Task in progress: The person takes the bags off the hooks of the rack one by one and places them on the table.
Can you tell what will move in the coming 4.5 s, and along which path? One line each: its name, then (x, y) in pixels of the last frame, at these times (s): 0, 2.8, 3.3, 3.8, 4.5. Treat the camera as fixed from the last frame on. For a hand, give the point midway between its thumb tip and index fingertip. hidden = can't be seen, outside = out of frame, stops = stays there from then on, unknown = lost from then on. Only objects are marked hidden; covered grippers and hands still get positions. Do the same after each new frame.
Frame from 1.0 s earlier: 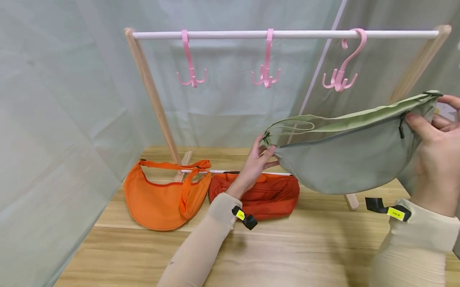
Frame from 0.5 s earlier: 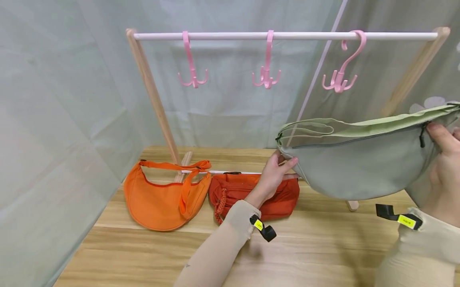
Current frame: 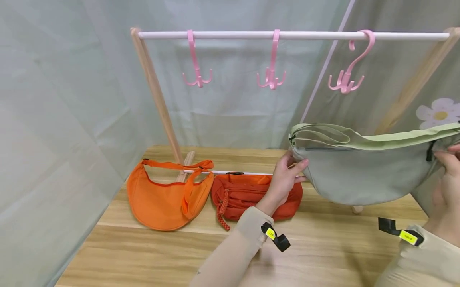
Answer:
gray-green crescent shoulder bag: (368, 168) (362, 201) (361, 204) (361, 204) (356, 204)
left hand: (301, 157) (313, 187) (311, 188) (310, 178) (291, 158)
right hand: (436, 153) (403, 176) unknown

